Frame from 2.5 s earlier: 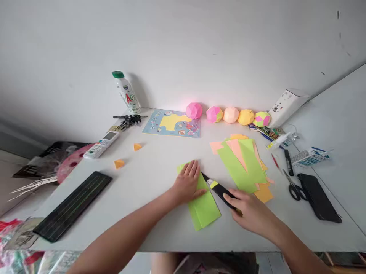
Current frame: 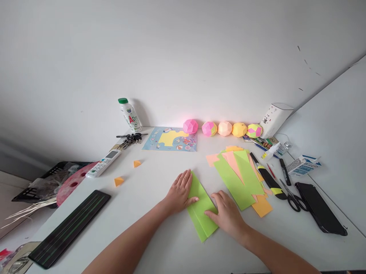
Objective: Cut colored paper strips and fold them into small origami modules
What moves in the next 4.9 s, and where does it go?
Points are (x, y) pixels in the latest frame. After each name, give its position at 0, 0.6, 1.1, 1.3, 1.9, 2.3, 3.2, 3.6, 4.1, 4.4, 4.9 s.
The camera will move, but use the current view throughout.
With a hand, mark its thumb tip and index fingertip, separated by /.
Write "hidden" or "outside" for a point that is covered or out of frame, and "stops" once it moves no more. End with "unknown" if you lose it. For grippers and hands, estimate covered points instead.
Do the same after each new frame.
creased green paper sheet: (201, 208) (201, 209) (201, 208) (199, 210) (197, 217) (203, 208) (201, 207) (199, 207) (198, 208) (200, 208) (201, 207)
wide green paper strip: hidden hidden hidden (206, 204) (205, 202) (223, 179) (243, 174) stops
left hand: (198, 200)/(193, 175) (198, 201)/(193, 174) (198, 200)/(194, 174) (198, 201)/(192, 174) (198, 205)/(191, 171) (199, 204)/(191, 174) (200, 203)/(198, 176) (202, 204)/(202, 184) (200, 197)/(196, 189) (201, 198)/(195, 182) (201, 197)/(195, 181)
right hand: (209, 209)/(210, 201) (213, 203)/(210, 203) (209, 211)/(206, 199) (211, 207)/(210, 207) (213, 200)/(213, 203) (234, 180)/(233, 181) (214, 207)/(210, 206) (213, 207)/(204, 196) (209, 215)/(204, 207) (216, 229)/(214, 223) (246, 203)/(241, 201)

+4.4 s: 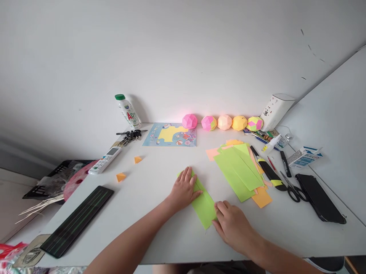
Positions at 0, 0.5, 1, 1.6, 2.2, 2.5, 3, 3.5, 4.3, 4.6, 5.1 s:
black and yellow utility knife: (269, 171) (269, 171) (266, 168) (263, 197) (243, 232) (240, 235) (238, 234) (237, 230) (227, 212) (225, 213) (231, 223)
creased green paper sheet: (200, 201) (202, 200) (202, 200) (199, 196) (196, 197) (194, 194) (192, 193) (193, 193) (193, 193) (193, 195) (198, 205)
left hand: (202, 191)/(195, 176) (201, 190)/(196, 175) (201, 189)/(199, 178) (199, 186)/(198, 178) (197, 188)/(197, 177) (205, 193)/(197, 179) (207, 196)/(198, 176) unknown
right hand: (216, 220)/(214, 214) (246, 195)/(241, 193) (268, 178)/(271, 172) (273, 211)/(265, 195) (269, 254)/(253, 235) (266, 260)/(249, 240) (266, 260)/(247, 241) (264, 251)/(245, 235) (247, 226)/(231, 215) (249, 231)/(232, 218) (255, 244)/(237, 228)

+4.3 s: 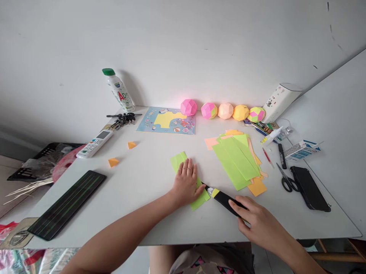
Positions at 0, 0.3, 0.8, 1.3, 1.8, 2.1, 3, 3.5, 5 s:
black and yellow utility knife: (225, 200) (223, 201) (228, 211) (224, 204) (218, 192) (217, 191) (210, 179) (207, 174) (269, 158)
creased green paper sheet: (190, 181) (191, 183) (195, 192) (194, 192) (194, 191) (195, 194) (196, 194) hidden (196, 180)
left hand: (205, 185)/(197, 165) (206, 188)/(197, 168) (205, 194)/(194, 166) unknown
right hand: (243, 213)/(228, 203) (244, 217)/(228, 205) (249, 229)/(232, 214) (243, 218)/(228, 205) (235, 206)/(222, 196) (233, 203)/(220, 192) (224, 192)/(213, 182) (219, 185)/(208, 175) (209, 188)/(201, 182)

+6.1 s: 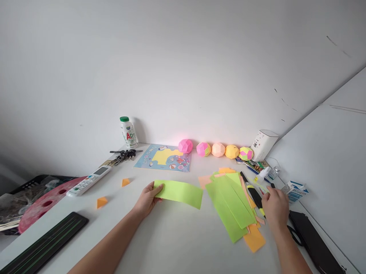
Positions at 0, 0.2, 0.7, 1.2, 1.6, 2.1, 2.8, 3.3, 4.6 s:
creased green paper sheet: (178, 193) (177, 193) (179, 195) (186, 235) hidden hidden hidden hidden hidden
stack of colored paper strips: (232, 205) (230, 205) (215, 222) (210, 222) (199, 231) (198, 225) (196, 223) (197, 224) (186, 194)
thin green paper strip: (261, 193) (275, 212) stops
thin yellow paper strip: hidden hidden hidden hidden (238, 214) (235, 218) (231, 224) (246, 205) (246, 205)
left hand: (165, 186)/(164, 185) (165, 185)/(165, 185) (165, 186)/(165, 186) (190, 248)/(200, 214) (193, 246)/(201, 215) (193, 259)/(203, 223) (192, 255)/(198, 219) outside/(204, 224) (185, 221)/(178, 201)
right hand: (268, 191)/(263, 185) (239, 194)/(239, 187) (224, 200)/(227, 189) (233, 193)/(231, 186) (212, 216)/(206, 205) (208, 191)/(207, 188) (222, 208)/(222, 211) (212, 194)/(213, 189) (199, 204)/(196, 193)

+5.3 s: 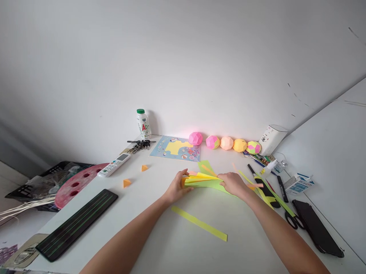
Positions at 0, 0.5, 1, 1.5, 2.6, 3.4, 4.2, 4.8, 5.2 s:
stack of colored paper strips: (204, 180) (208, 196) (210, 198) (204, 193) (211, 191) (193, 191) (192, 182) (192, 190) (201, 189)
thin orange paper strip: hidden (215, 181) (219, 178) (254, 183) stops
thin pink paper strip: hidden hidden (242, 229) hidden (234, 194) (208, 174) (272, 189) stops
left hand: (192, 187)/(188, 169) (182, 197)/(193, 194) (179, 196)/(191, 195) (181, 191)/(190, 191) unknown
right hand: (224, 184)/(221, 185) (213, 210)/(208, 206) (231, 184)/(225, 183) (221, 223)/(217, 193) (256, 194)/(258, 203) (209, 181)/(215, 187) (208, 223)/(208, 202) (223, 196)/(222, 193) (222, 194)/(220, 193)

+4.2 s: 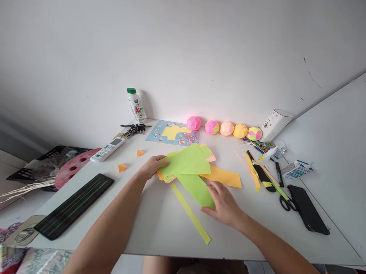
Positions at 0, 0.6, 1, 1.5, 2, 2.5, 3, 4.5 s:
stack of colored paper strips: (190, 167) (190, 175) (199, 174) (190, 156) (200, 176) (212, 175) (212, 168) (205, 178)
thin yellow paper strip: (190, 213) (190, 213) (190, 213) (227, 184) (254, 171) stops
left hand: (172, 162)/(173, 159) (170, 169)/(174, 163) (185, 174)/(187, 167) (174, 163)/(175, 157) (180, 170)/(186, 166) (178, 172)/(191, 170) (181, 169)/(188, 165) (183, 177)/(187, 175)
right hand: (205, 205)/(206, 186) (221, 181)/(220, 178) (220, 179)/(218, 178) (224, 200)/(220, 185) (243, 163)/(242, 156) (234, 185)/(233, 165) (240, 176)/(239, 172) (225, 190)/(223, 171)

